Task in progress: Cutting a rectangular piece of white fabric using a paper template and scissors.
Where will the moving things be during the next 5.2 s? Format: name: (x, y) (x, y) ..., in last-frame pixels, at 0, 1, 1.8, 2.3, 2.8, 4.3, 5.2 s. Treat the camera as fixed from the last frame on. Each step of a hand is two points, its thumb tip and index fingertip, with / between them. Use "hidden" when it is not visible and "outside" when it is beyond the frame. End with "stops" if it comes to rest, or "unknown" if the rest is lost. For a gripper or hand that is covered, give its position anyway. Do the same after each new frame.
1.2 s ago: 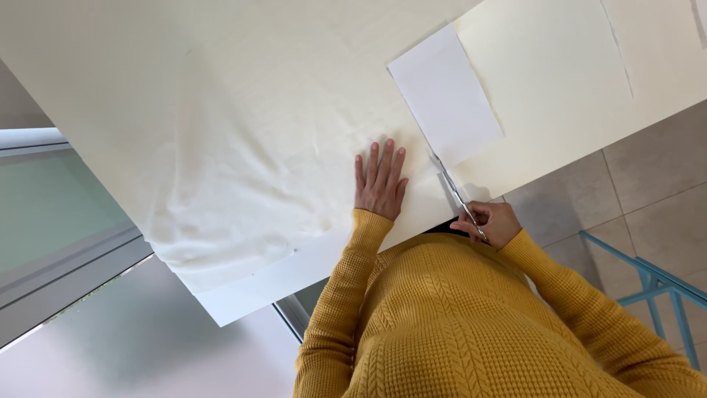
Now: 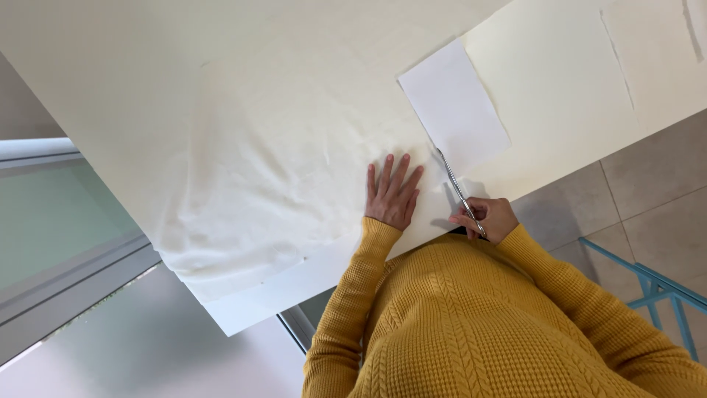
silver metal scissors: (461, 195) (457, 180) (445, 155) (439, 142) (434, 129) (537, 33) (527, 8)
left hand: (416, 192)/(419, 167) (418, 192)/(419, 168) (421, 195)/(422, 169) (423, 194)/(423, 169) (425, 194)/(425, 169) (484, 96)/(455, 73) (496, 83)/(458, 66)
right hand: (453, 219)/(460, 223) (448, 205)/(458, 209) (437, 182)/(449, 187) (431, 171)/(443, 176) (426, 157)/(437, 162) (567, 50)/(580, 33) (563, 26)/outside

